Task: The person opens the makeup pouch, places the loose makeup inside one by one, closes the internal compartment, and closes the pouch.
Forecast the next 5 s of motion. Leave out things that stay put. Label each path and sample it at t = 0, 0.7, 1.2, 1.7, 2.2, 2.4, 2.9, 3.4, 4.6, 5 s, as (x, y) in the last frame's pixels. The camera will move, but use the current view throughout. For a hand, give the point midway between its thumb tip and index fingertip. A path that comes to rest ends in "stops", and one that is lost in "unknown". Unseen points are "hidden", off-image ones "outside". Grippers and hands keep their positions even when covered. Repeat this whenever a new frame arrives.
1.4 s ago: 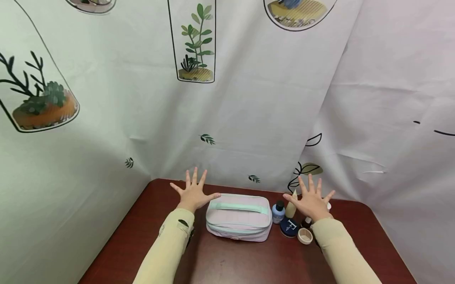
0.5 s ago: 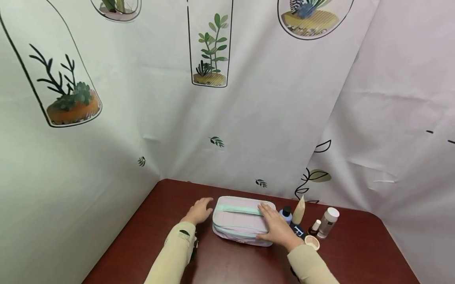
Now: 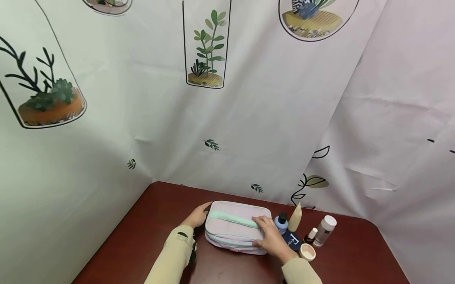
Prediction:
left hand: (206, 209) (210, 211) (208, 213) (209, 212) (206, 215) (205, 217) (198, 225) (196, 231) (212, 241) (212, 232)

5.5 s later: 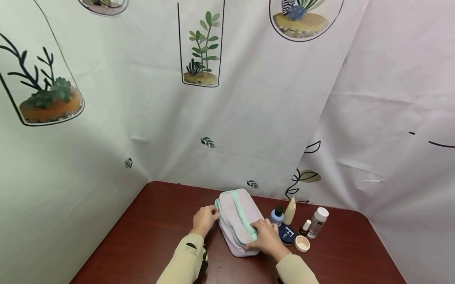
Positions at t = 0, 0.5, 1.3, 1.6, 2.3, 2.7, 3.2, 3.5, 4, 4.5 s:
left hand: (213, 217) (218, 216) (218, 236) (220, 246) (221, 248) (221, 247) (221, 248) (222, 248) (223, 249) (230, 253)
right hand: (245, 241) (239, 245) (235, 236) (236, 235) (257, 234) (255, 236) (253, 236) (250, 236) (248, 238) (244, 236)

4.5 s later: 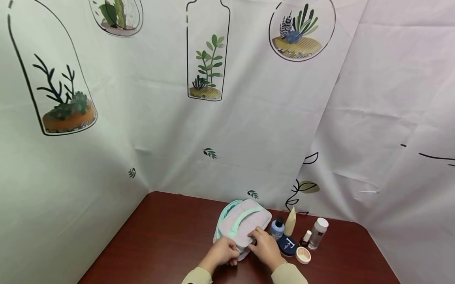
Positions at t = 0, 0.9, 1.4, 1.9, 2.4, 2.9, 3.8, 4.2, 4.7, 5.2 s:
left hand: (232, 262) (240, 257) (235, 246) (236, 249) (240, 249) unknown
right hand: (246, 246) (251, 235) (247, 233) (245, 235) (249, 235) (254, 239) (251, 231) (259, 241) (260, 247) (267, 244)

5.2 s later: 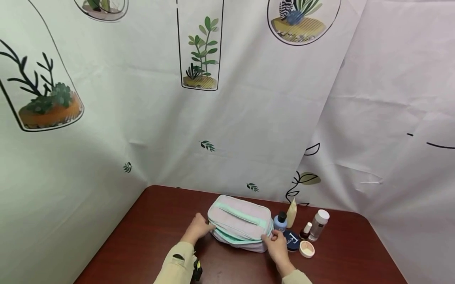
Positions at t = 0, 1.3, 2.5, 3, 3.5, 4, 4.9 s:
small dark bottle with white cap: (306, 231) (306, 231) (306, 231) (302, 232) (281, 207) (253, 202) (248, 204)
left hand: (206, 229) (206, 195) (218, 198) (219, 199) (218, 196) (217, 196) (221, 196)
right hand: (267, 237) (267, 208) (309, 225) (307, 231) (282, 204) (255, 210) (249, 210)

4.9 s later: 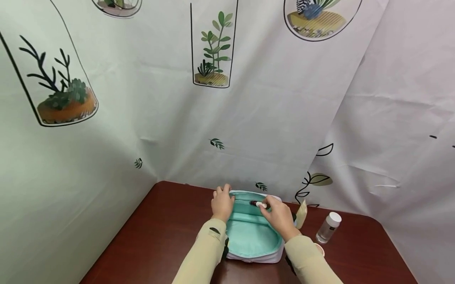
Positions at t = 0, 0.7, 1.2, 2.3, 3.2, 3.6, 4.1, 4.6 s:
small dark bottle with white cap: (258, 204) (253, 203) (246, 201) (229, 200) hidden hidden hidden hidden
round navy compact: (301, 242) (301, 242) (301, 242) (301, 242) (301, 242) (299, 241) (307, 235) (312, 232)
right hand: (259, 210) (253, 208) (247, 203) (232, 209) (295, 228) (298, 246) (302, 240) (308, 228)

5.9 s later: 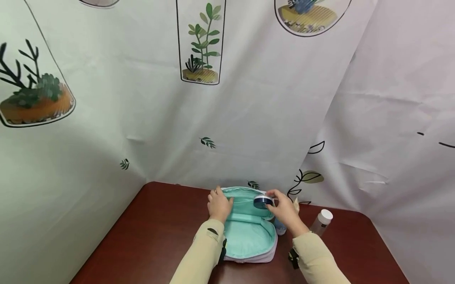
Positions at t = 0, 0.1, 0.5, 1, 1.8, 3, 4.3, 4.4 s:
round navy compact: (263, 202) (259, 200) (246, 199) (244, 200) (238, 206) stops
small round cream-colored makeup jar: (309, 250) (309, 250) (309, 250) (309, 250) (309, 250) (309, 246) (285, 231) (280, 222)
right hand: (264, 202) (261, 203) (246, 202) (243, 201) (243, 216) (309, 251) (280, 234) (274, 224)

